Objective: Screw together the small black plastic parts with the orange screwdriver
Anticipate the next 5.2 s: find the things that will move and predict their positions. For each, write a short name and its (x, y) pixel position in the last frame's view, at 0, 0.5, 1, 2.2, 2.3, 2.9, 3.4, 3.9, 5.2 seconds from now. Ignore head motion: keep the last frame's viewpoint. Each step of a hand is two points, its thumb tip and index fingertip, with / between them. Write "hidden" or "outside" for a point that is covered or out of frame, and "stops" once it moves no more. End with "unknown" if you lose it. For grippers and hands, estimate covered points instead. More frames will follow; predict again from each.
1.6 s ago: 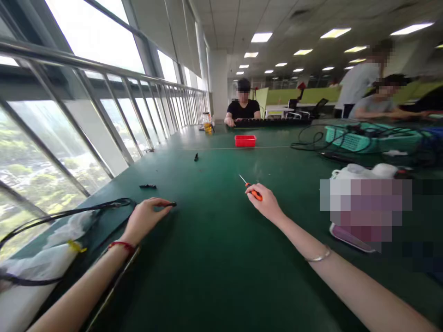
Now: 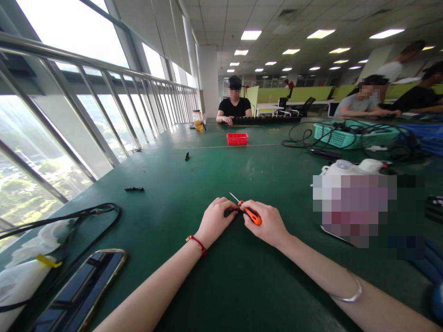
orange and black screwdriver: (246, 209) (244, 213) (260, 205) (258, 215) (257, 215) (257, 215) (258, 221) (258, 224) (236, 185)
right hand: (246, 216)/(240, 211) (243, 221)/(239, 215) (258, 208)/(260, 207) (255, 216)/(259, 215) (255, 216)/(259, 216) (255, 216)/(258, 216) (254, 220)/(256, 222) (252, 220)/(258, 217) (230, 174)/(237, 179)

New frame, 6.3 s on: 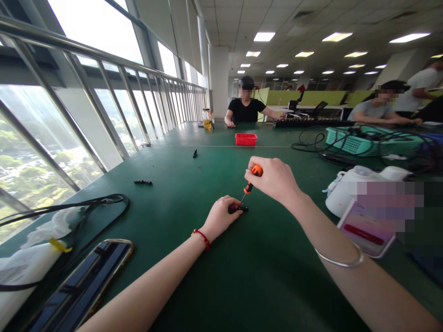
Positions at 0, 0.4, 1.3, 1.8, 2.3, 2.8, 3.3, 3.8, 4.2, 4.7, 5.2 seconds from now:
right hand: (247, 171)/(252, 176) (248, 171)/(253, 176) (248, 171)/(253, 175) (247, 172)/(252, 176) (248, 172)/(253, 175) (238, 173)/(246, 176) (241, 178)/(243, 169) (236, 175)/(244, 175) (235, 175)/(244, 176) (240, 174)/(244, 175) (237, 179)/(243, 170)

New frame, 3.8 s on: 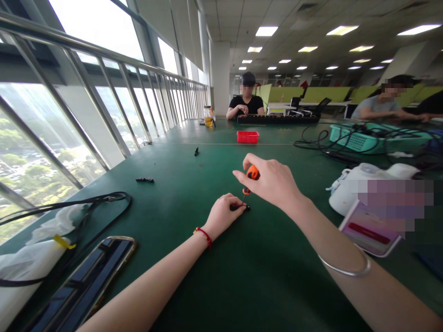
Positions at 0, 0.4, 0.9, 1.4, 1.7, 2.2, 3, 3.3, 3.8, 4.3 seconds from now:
right hand: (239, 173)/(247, 173) (237, 173)/(247, 174) (243, 172)/(247, 172) (240, 176)/(246, 167) (242, 177)/(246, 167) (238, 175)/(246, 171) (237, 176)/(246, 178) (239, 177)/(244, 170) (240, 174)/(247, 175) (243, 175)/(247, 163)

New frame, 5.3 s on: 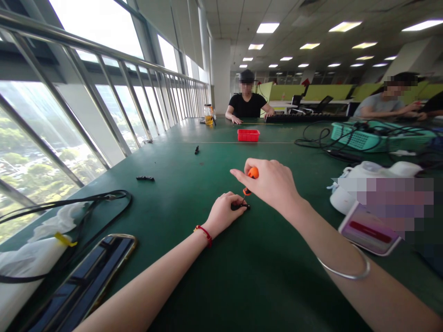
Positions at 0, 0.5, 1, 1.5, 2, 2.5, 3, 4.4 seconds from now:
orange and black screwdriver: (248, 185) (248, 185) (246, 184) (247, 184) (252, 182) (259, 180) stops
right hand: (236, 172)/(248, 175) (242, 173)/(248, 176) (236, 173)/(243, 172) (239, 172)/(246, 171) (248, 169)/(254, 173) (255, 165)/(260, 171) (255, 165)/(256, 165) (255, 169)/(258, 172)

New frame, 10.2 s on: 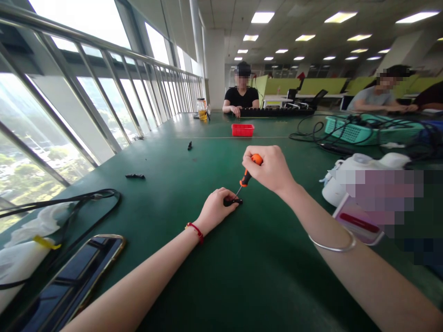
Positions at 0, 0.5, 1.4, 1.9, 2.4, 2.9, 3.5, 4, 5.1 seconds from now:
orange and black screwdriver: (246, 178) (244, 179) (245, 177) (241, 180) (239, 178) (240, 181) (238, 178) (241, 180) (242, 195)
right hand: (244, 161)/(248, 169) (242, 164)/(244, 168) (243, 163)/(248, 169) (235, 165)/(240, 169) (235, 170)/(237, 163) (233, 165)/(240, 168) (233, 169)/(238, 164) (234, 161)/(244, 168) (242, 204)/(240, 201)

